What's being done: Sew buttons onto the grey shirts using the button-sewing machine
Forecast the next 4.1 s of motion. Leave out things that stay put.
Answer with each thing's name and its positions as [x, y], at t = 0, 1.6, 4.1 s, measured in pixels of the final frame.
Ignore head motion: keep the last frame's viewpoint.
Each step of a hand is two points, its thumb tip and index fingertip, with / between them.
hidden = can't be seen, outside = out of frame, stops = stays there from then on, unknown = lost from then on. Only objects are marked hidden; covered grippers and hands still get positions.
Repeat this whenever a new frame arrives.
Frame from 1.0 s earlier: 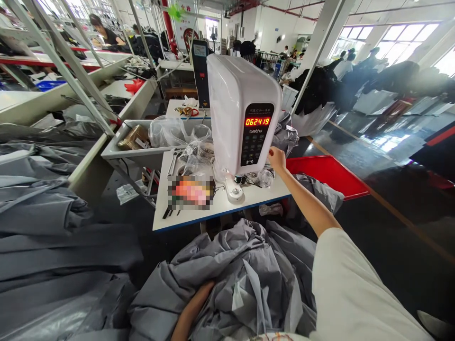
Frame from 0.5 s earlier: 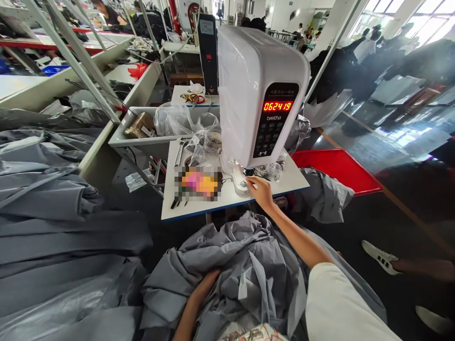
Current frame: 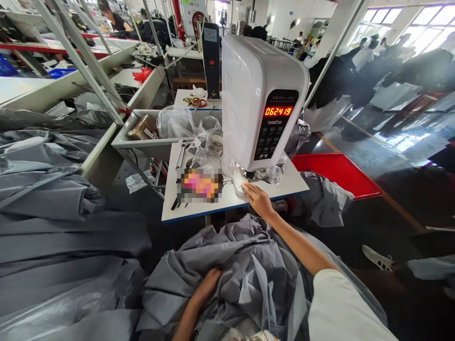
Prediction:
grey shirt: [238, 275] [271, 233] [246, 268]
left hand: [222, 268]/[229, 271] [258, 222]/[253, 222] [242, 188]/[247, 182]
right hand: [249, 193]/[240, 186] [276, 222]/[269, 217] [240, 195]/[234, 192]

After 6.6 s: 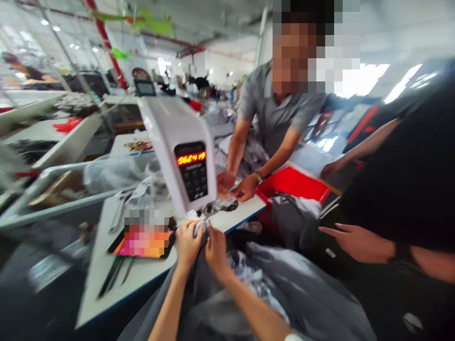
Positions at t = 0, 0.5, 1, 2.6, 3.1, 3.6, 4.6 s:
grey shirt: [220, 294] [248, 272] [270, 255] [223, 275] [216, 271] [216, 310] [272, 269]

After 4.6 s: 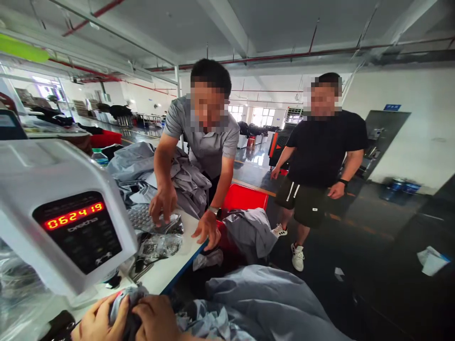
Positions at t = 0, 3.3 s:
grey shirt: [227, 308] outside
right hand: [138, 328]/[133, 309] [106, 323]/[93, 322]

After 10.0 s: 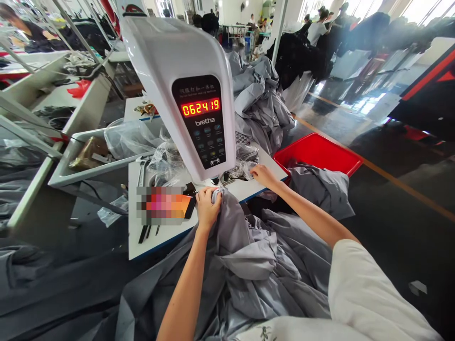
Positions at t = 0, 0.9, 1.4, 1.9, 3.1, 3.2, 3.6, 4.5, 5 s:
small metal button: hidden hidden hidden hidden hidden hidden [253, 176] [224, 186] [218, 189]
right hand: [255, 174]/[250, 175] [254, 178]/[252, 182] [254, 178]/[251, 178] [254, 178]/[252, 178] [253, 178]/[252, 178] [253, 178]/[252, 179] [254, 178]/[253, 179] [228, 188]/[228, 189] [221, 191]/[217, 193]

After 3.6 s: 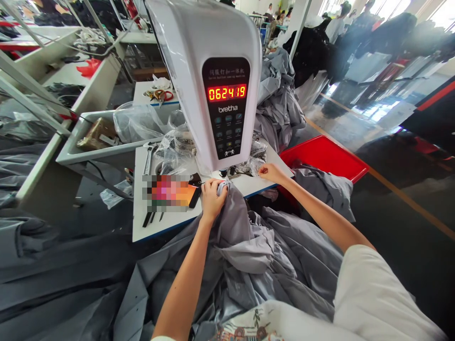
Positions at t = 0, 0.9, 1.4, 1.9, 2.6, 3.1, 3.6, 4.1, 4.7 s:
grey shirt: [242, 251] [240, 250] [235, 250] [236, 249] [237, 250] [234, 254] [227, 267] [226, 264] [228, 263]
small metal button: [259, 172] [231, 180] [224, 181] [224, 181] hidden hidden hidden hidden hidden
right hand: [260, 175]/[260, 176] [235, 182]/[234, 183] [227, 184]/[224, 186] [225, 182]/[223, 183] [227, 195]/[223, 195] [229, 197]/[226, 198] [222, 206]/[221, 204] [219, 202]/[216, 204] [222, 202]/[219, 202]

